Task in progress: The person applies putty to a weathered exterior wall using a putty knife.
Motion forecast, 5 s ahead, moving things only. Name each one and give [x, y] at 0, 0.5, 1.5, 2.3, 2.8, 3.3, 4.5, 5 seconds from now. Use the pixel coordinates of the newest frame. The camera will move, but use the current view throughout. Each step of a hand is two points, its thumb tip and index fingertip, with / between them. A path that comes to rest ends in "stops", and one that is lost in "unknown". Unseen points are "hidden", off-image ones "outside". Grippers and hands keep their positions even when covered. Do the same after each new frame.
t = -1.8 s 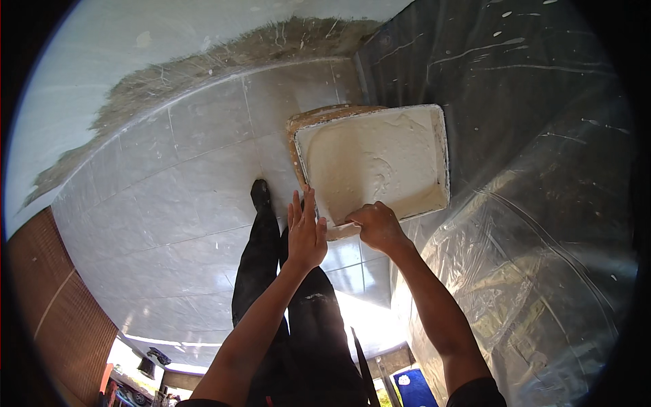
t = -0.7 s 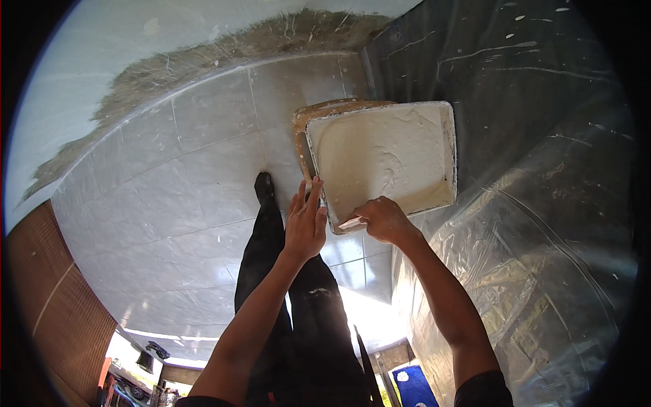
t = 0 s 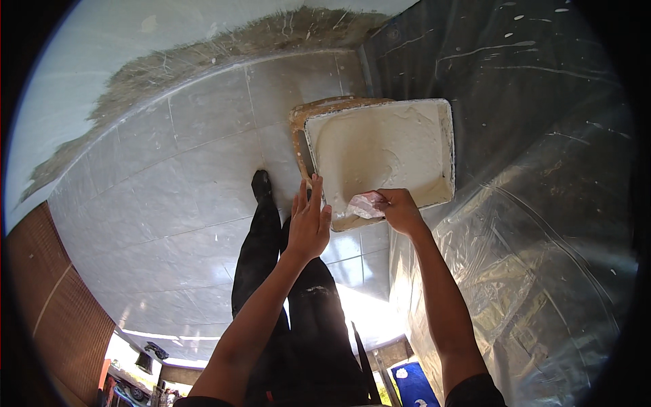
red plastic putty scraper: [367, 205] [364, 212] [383, 209] [537, 129] hidden hidden hidden hidden
right hand: [373, 205]/[366, 193] [374, 211]/[363, 205] [388, 213]/[383, 199] [537, 157]/[540, 125] unknown

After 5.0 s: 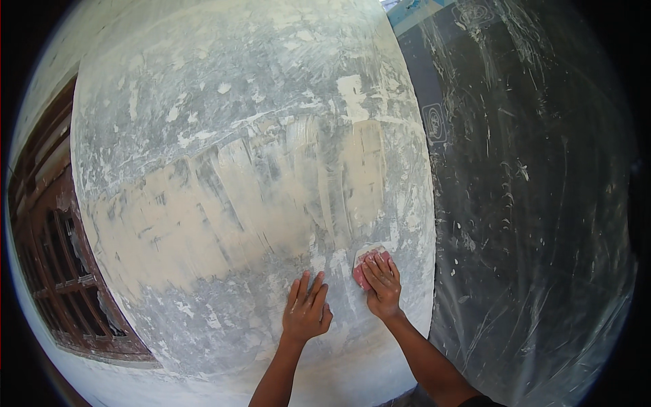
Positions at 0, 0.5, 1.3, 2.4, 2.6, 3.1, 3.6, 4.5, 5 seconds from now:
red plastic putty scraper: [368, 268] [363, 261] [373, 274] [371, 297] [377, 270] [358, 311] [369, 277] outside outside
right hand: [375, 282]/[364, 264] [370, 278]/[360, 257] [379, 290]/[370, 269] [378, 311]/[370, 292] [383, 287]/[377, 265] [369, 321]/[356, 304] [372, 291]/[364, 270] outside outside

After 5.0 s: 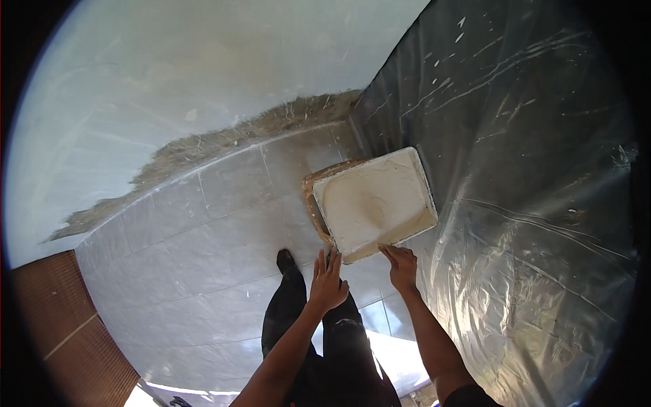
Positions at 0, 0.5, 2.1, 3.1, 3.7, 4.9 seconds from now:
red plastic putty scraper: [387, 250] [381, 275] [358, 250] [358, 246] [352, 255] [406, 236]
right hand: [390, 258]/[386, 243] [387, 283]/[380, 276] [362, 249]/[358, 247] [361, 243]/[352, 241] [357, 252]/[349, 251] [418, 238]/[409, 215]

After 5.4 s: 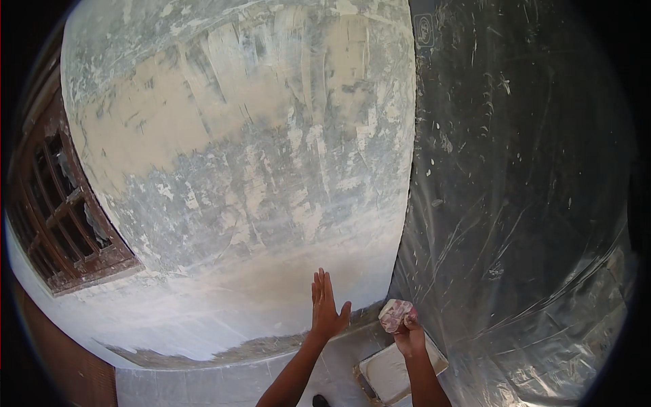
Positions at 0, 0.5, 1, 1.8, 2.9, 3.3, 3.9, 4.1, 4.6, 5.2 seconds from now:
red plastic putty scraper: [398, 316] [405, 141] [388, 31] [385, 42] [380, 99] [367, 148] [355, 168] [386, 132] [392, 61] [397, 43]
left hand: [346, 302]/[324, 273] [309, 199]/[310, 169] [317, 194]/[317, 172] stops
right hand: [404, 322]/[403, 305] [410, 142]/[410, 131] [395, 41]/[387, 27] [395, 61]/[385, 37] [385, 120]/[378, 93] [372, 163]/[365, 141] [358, 183]/[352, 163] [387, 148]/[385, 129] [397, 73]/[390, 53] [406, 60]/[399, 35]

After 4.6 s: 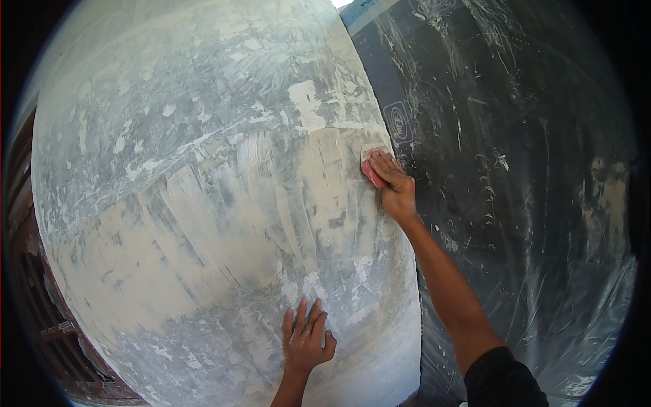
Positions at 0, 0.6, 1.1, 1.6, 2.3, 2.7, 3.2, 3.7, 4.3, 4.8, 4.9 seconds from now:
red plastic putty scraper: [373, 167] [375, 147] [366, 175] [362, 239] [374, 172] [375, 153] [378, 165] [374, 175] [380, 201] [387, 230] [382, 205]
right hand: [381, 179]/[370, 159] [389, 163]/[375, 137] [381, 192]/[365, 167] [379, 251]/[361, 235] [382, 188]/[377, 161] [383, 168]/[382, 142] [385, 178]/[388, 155] [385, 186]/[374, 162] [384, 216]/[378, 192] [389, 245]/[386, 219] [386, 225]/[381, 197]

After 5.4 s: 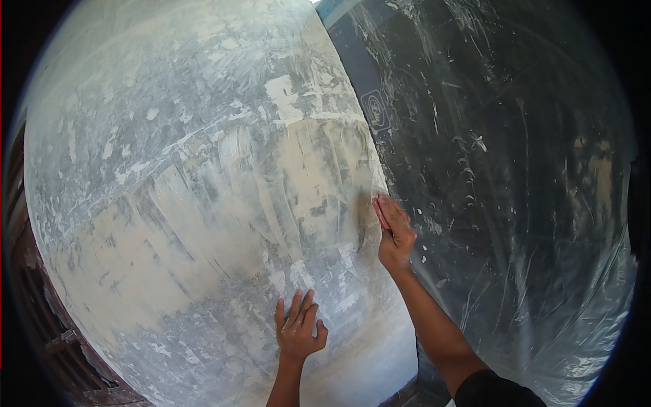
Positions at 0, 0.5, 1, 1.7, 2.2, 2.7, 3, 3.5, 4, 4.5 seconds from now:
red plastic putty scraper: [379, 211] [362, 257] [394, 352] outside outside outside outside outside outside outside
left hand: [316, 322]/[315, 308] [322, 323]/[319, 309] [347, 361]/[344, 343] outside outside outside outside stops
right hand: [386, 225]/[380, 201] [367, 272]/[357, 253] [397, 358]/[396, 349] outside outside outside outside outside outside outside

